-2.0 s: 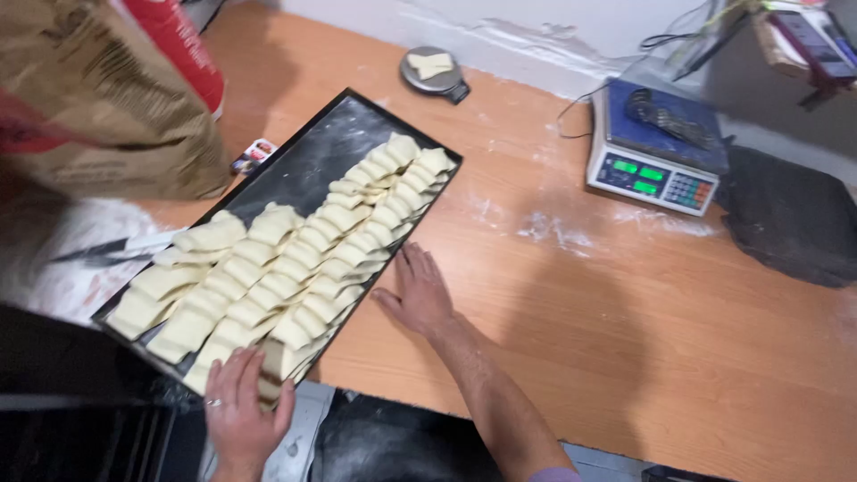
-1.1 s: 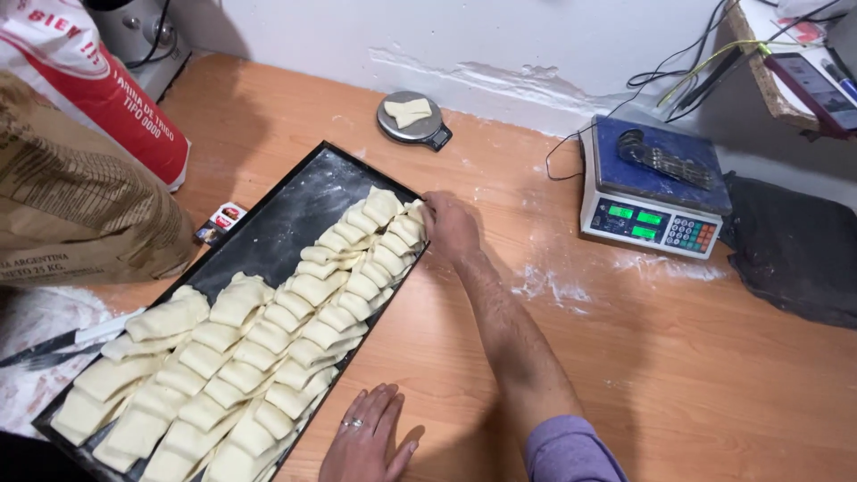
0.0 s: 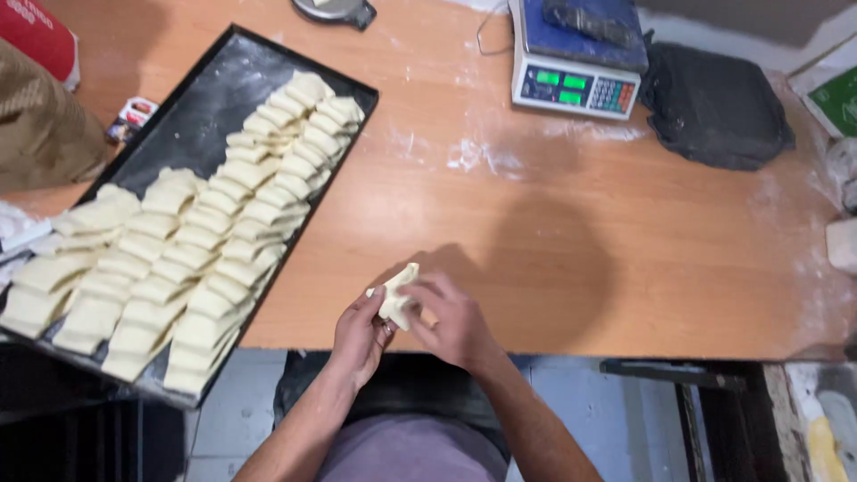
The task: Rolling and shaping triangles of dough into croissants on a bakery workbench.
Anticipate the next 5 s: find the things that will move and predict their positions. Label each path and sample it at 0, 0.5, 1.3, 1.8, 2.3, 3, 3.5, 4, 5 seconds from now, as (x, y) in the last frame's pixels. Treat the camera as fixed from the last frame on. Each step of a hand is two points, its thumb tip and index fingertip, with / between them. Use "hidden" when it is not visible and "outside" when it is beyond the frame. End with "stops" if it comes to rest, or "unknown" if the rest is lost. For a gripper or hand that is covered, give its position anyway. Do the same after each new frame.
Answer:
dough triangle (croissant): (396, 295) (415, 311) (412, 285) (409, 266) (489, 286) (435, 205) (415, 226) (417, 249) (414, 244)
left hand: (376, 289)/(392, 288) (391, 310)/(398, 299) (407, 208)/(376, 221) (367, 244)/(363, 206) (474, 281)/(470, 253) (422, 250)/(426, 238) (411, 308)/(403, 265) (400, 309)/(404, 280) (409, 318)/(406, 275)
right hand: (408, 304)/(411, 275) (493, 283)/(477, 277) (430, 303)/(424, 303) (495, 288)/(505, 274) (496, 279)/(502, 258) (457, 247)/(453, 232) (409, 305)/(427, 259) (426, 306)/(424, 286) (408, 310)/(422, 269)

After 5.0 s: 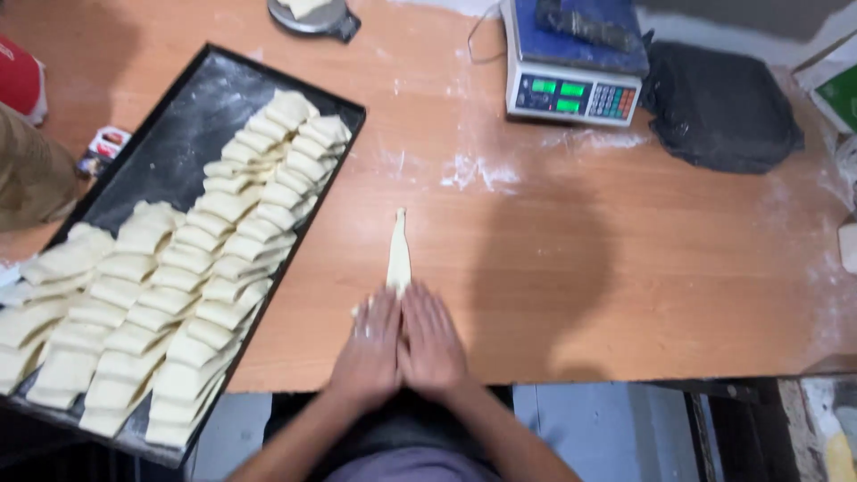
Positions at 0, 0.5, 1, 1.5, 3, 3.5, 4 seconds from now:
dough triangle (croissant): (399, 268) (389, 307) (400, 295) (405, 303) (406, 336) (472, 241) (659, 177)
left hand: (398, 343)/(393, 299) (385, 307)/(386, 286) (388, 285)/(379, 232) (394, 346)/(390, 305) (412, 359)/(415, 319) (427, 284)/(427, 241) (531, 243)/(525, 212)
right hand: (396, 337)/(409, 293) (405, 318)/(405, 294) (391, 281)/(408, 231) (390, 344)/(401, 300) (399, 275)/(419, 246) (460, 341)/(459, 332) (573, 230)/(576, 229)

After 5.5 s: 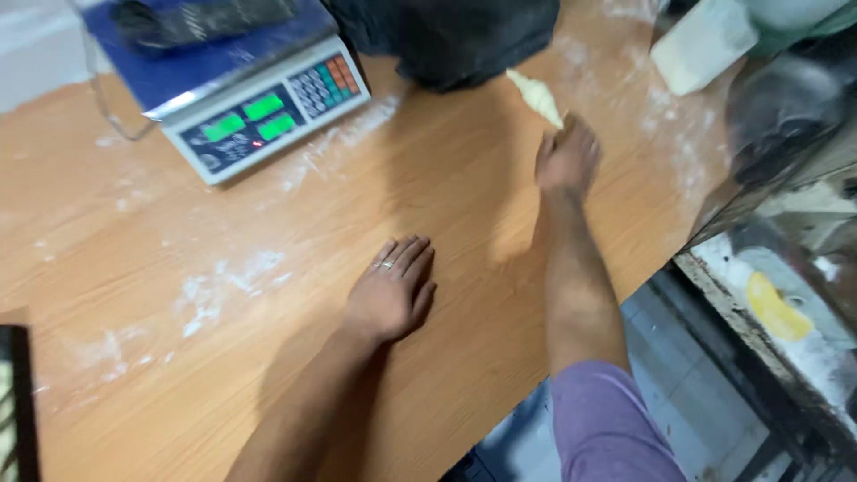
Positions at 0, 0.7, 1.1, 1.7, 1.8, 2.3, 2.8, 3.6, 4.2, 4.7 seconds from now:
dough triangle (croissant): (0, 361) (0, 361) outside outside outside outside outside (220, 479) outside outside
left hand: (432, 286)/(426, 246) outside outside outside outside outside outside outside outside outside
right hand: (546, 134)/(574, 111) outside outside outside outside outside outside outside outside outside

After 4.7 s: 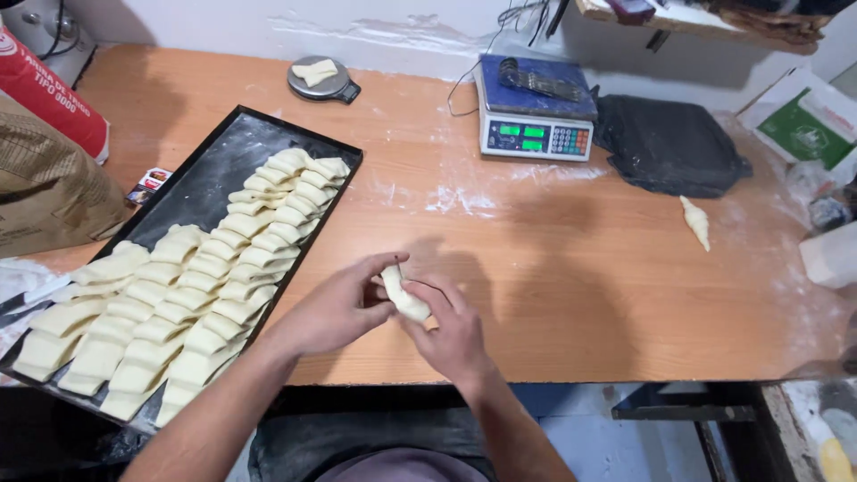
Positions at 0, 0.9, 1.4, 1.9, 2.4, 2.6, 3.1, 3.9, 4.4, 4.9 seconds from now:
dough triangle (croissant): (404, 295) (392, 213) (394, 250) (385, 268) (391, 270) (388, 293) (389, 283) (389, 310) (394, 283) (403, 331)
left hand: (394, 310)/(406, 259) (390, 262)/(396, 248) (402, 339)/(395, 293) (375, 348)/(384, 322) (389, 319)/(390, 294) (386, 350)/(388, 329) (387, 318)/(381, 283) (388, 338)/(383, 310) (396, 317)/(387, 274) (395, 380)/(398, 344)
right hand: (394, 318)/(410, 282) (425, 251)/(419, 235) (395, 329)/(409, 286) (398, 339)/(396, 314) (397, 318)/(407, 289) (398, 342)/(399, 320) (391, 320)/(403, 287) (394, 338)/(402, 315) (391, 308)/(408, 266) (392, 328)/(410, 307)

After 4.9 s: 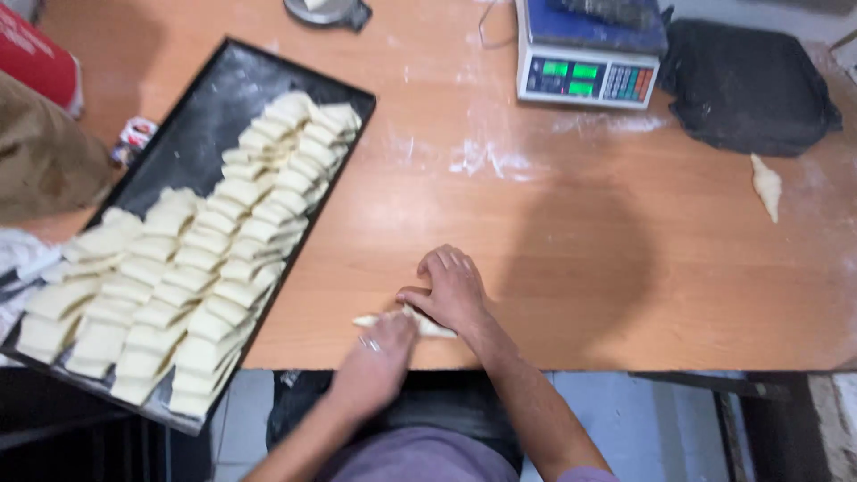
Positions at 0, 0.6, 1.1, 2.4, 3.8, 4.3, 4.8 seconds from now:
dough triangle (croissant): (415, 323) (425, 243) (602, 186) (766, 175) stops
dough triangle (croissant): (293, 106) (293, 106) (293, 106) (293, 106) (357, 282) (414, 299) (388, 280)
left hand: (406, 352)/(409, 315) (433, 252)/(414, 209) (535, 217)/(527, 180) (358, 233)/(354, 225) (350, 276)/(371, 270) (430, 287)/(431, 284) (340, 207)/(319, 233)
right hand: (403, 295)/(423, 273) (451, 319)/(455, 317) (565, 211)/(560, 215) (366, 167)/(354, 150) (361, 308)/(356, 295) (426, 295)/(408, 281) (464, 314)/(468, 326)

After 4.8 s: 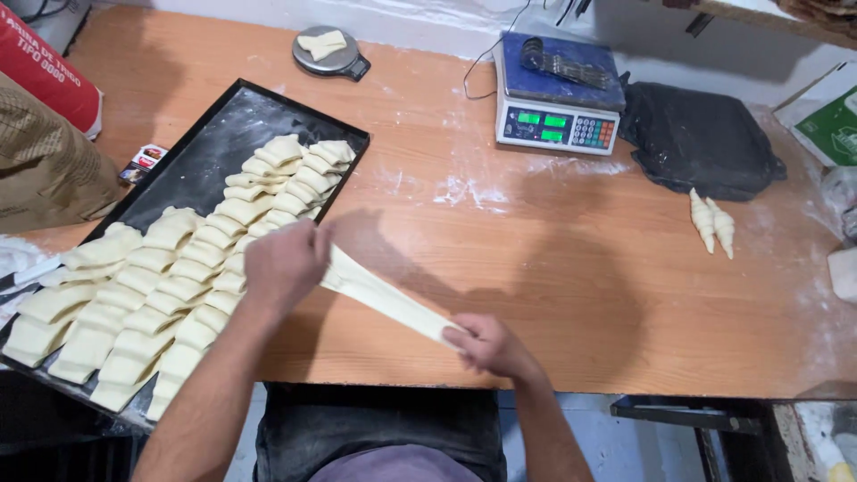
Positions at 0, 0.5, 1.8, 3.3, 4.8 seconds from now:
dough triangle (croissant): (375, 292) (408, 308) (405, 268) (409, 270) (409, 290)
left hand: (333, 225)/(313, 251) (400, 309)/(416, 285) (400, 361)/(395, 317) (405, 343)/(404, 304) (406, 319)/(400, 271)
right hand: (447, 330)/(451, 343) (394, 336)/(411, 305) (389, 367)/(400, 322) (400, 344)/(412, 301) (402, 311)/(423, 267)

